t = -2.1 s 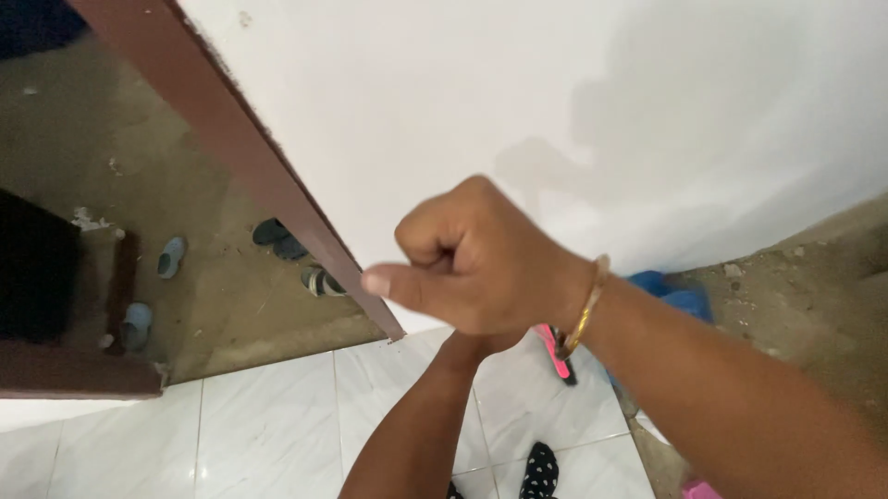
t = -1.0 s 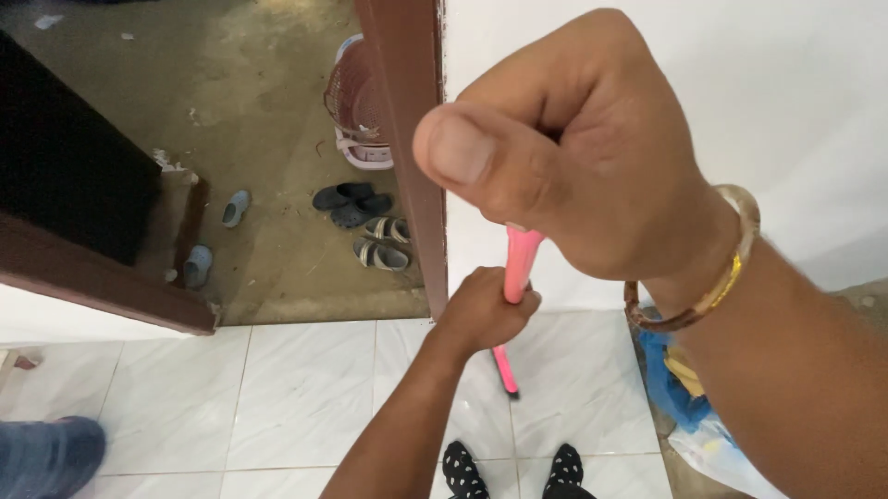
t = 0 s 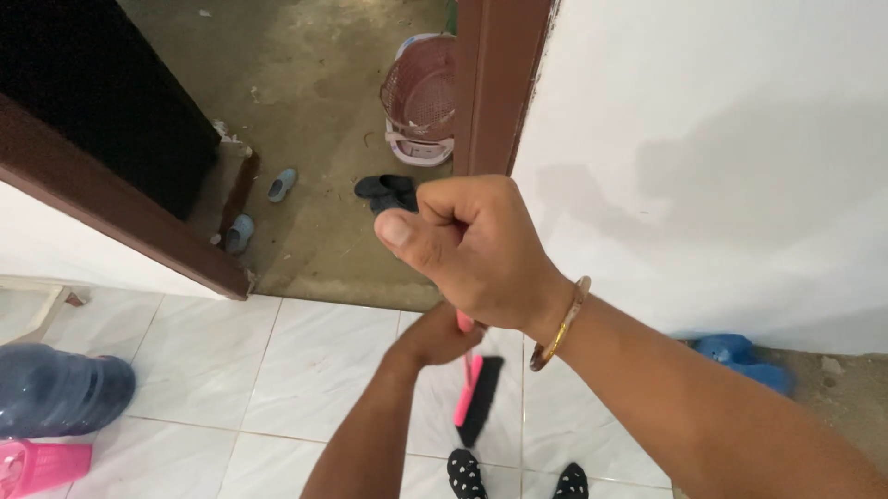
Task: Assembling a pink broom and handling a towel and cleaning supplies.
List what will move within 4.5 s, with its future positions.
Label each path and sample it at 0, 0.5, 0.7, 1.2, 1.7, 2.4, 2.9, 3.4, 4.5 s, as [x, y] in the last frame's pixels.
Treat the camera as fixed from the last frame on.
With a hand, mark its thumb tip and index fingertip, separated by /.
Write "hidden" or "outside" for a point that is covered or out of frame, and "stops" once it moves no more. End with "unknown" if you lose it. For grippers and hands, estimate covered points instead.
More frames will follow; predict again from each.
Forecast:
pink broom: [466, 327] [447, 257] [428, 315] [287, 350] outside outside [102, 447] outside outside
left hand: [481, 337]/[489, 329] [480, 258]/[475, 250] [459, 308]/[461, 316] [331, 319]/[330, 320] outside outside [201, 391]/[208, 381] [85, 443]/[98, 462] outside
right hand: [386, 226]/[474, 261] [361, 18]/[449, 144] [317, 78]/[398, 169] [125, 33]/[205, 128] outside outside outside outside outside

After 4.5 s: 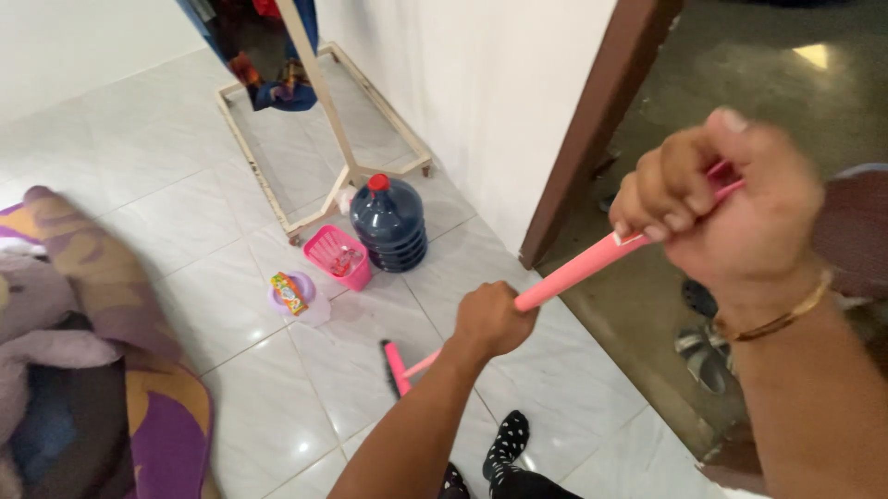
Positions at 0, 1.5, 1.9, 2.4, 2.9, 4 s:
pink broom: [530, 299] [618, 213] [629, 162] [755, 217] [767, 325] outside
left hand: [532, 304]/[514, 317] [613, 253]/[613, 257] [638, 207]/[609, 226] [732, 280]/[714, 278] [721, 358]/[714, 344] outside
right hand: [731, 110]/[714, 212] [722, 102]/[731, 158] outside/[789, 46] outside outside unknown

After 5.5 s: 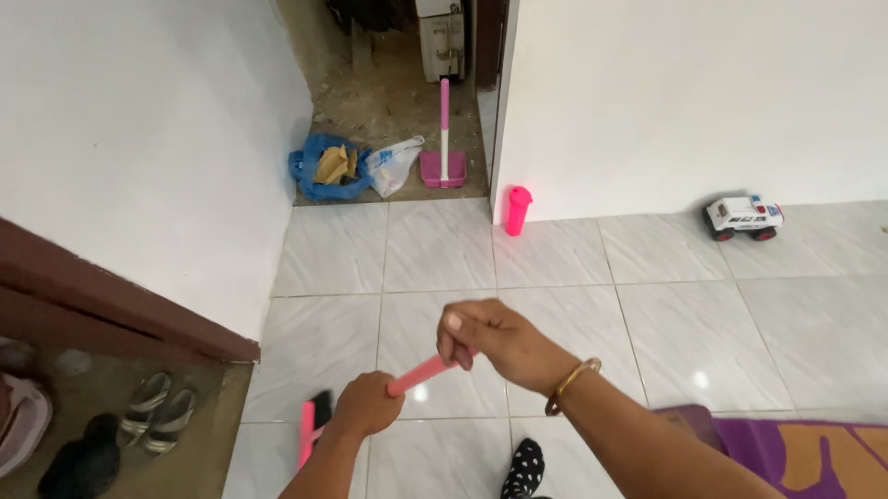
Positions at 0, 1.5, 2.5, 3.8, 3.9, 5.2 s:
pink broom: [401, 384] [390, 97] [251, 133] [45, 117] [46, 114] hidden
left hand: [398, 387]/[396, 395] [413, 140]/[414, 152] [273, 173]/[267, 183] [75, 114]/[55, 137] [67, 121]/[48, 141] outside
right hand: [450, 312]/[454, 356] outside outside/[255, 22] outside outside outside

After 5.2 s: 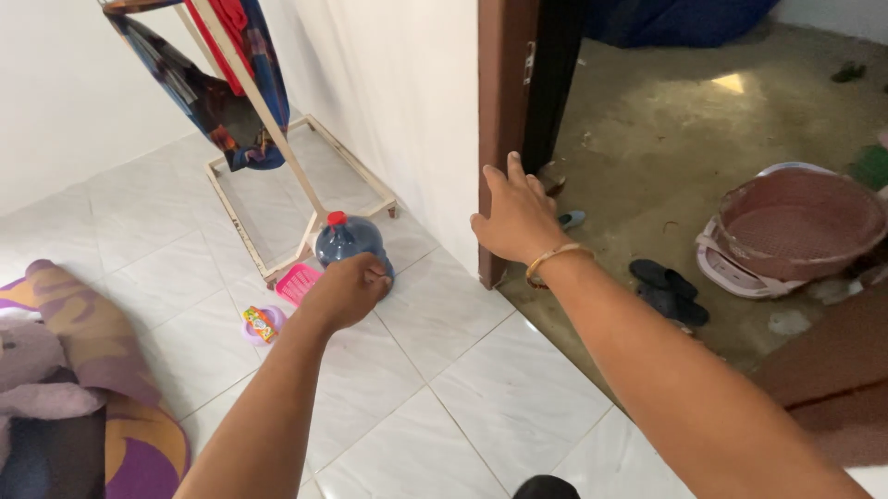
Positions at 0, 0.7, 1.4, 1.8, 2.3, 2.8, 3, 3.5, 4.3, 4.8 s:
blue water jug with red cap: [352, 247] [352, 247] [352, 247] [356, 261] [373, 255] [420, 246] [428, 246] stops
pink plastic basket: [297, 284] [297, 284] [297, 284] [297, 284] [297, 284] [297, 284] [297, 284] [301, 293] [410, 335] [487, 318]
left hand: [387, 281]/[381, 277] [299, 217]/[295, 219] [316, 241]/[313, 241] [327, 252]/[325, 253] [321, 242]/[320, 241] [332, 243]/[331, 242] [333, 257]/[332, 257] [312, 306]/[301, 309] [378, 334]/[377, 330] [423, 285]/[424, 280]
right hand: [477, 222]/[492, 167] [364, 164]/[363, 145] [335, 220]/[327, 213] [345, 231]/[334, 224] [365, 228]/[371, 227] [405, 225]/[415, 225] [410, 217]/[426, 217] [334, 252]/[340, 251] [411, 316]/[411, 317] [459, 314]/[463, 312]

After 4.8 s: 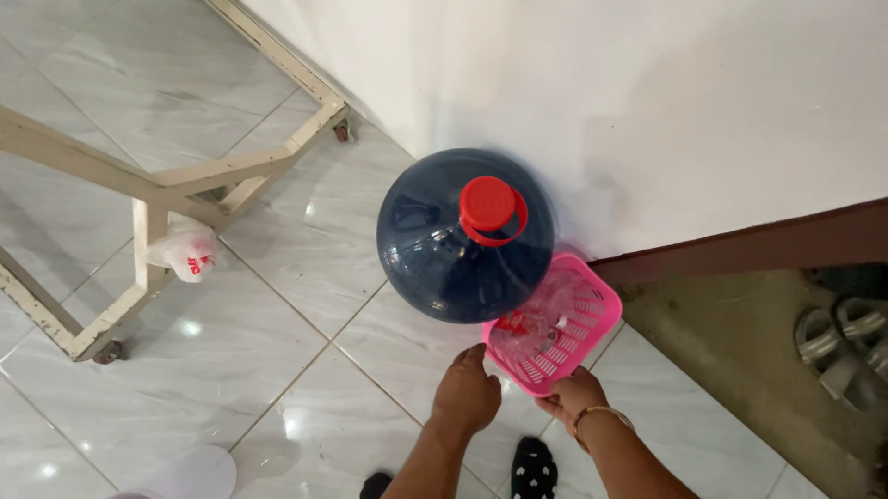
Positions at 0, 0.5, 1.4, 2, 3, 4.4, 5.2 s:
purple-lidded pitcher with sachet: [180, 480] [180, 480] [122, 462] [309, 189] [194, 175] hidden hidden
left hand: [490, 376]/[480, 345] [291, 438]/[281, 413] outside [286, 217]/[258, 214] [133, 279]/[64, 224] unknown
right hand: [548, 384]/[548, 369] [455, 366]/[486, 336] outside [309, 215]/[304, 240] [205, 160]/[277, 117] unknown

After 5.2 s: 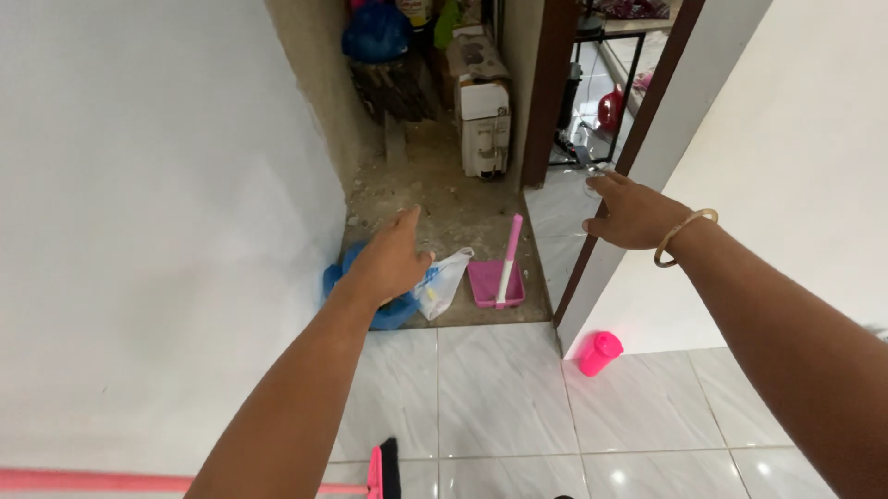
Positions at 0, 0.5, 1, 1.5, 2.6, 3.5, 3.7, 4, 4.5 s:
beige towel: hidden hidden hidden hidden [461, 50] [424, 14] [403, 32] [376, 28] [280, 162]
grey patterned mat: [476, 58] [476, 58] [476, 58] [476, 58] [483, 41] [486, 54] [482, 62] [482, 62] hidden
left hand: [430, 256]/[411, 207] [443, 134]/[429, 100] [436, 67]/[425, 41] [435, 35]/[420, 17] [467, 62]/[466, 67] outside [387, 16]/[379, 13] [345, 6]/outside [230, 148]/[207, 134]
right hand: [588, 228]/[592, 181] [552, 107]/[556, 78] [513, 58]/[518, 36] [493, 26]/[499, 21] [487, 47]/[489, 46] [470, 32]/[472, 23] [443, 50]/[438, 40] [379, 48]/[354, 17] [280, 154]/[268, 168]

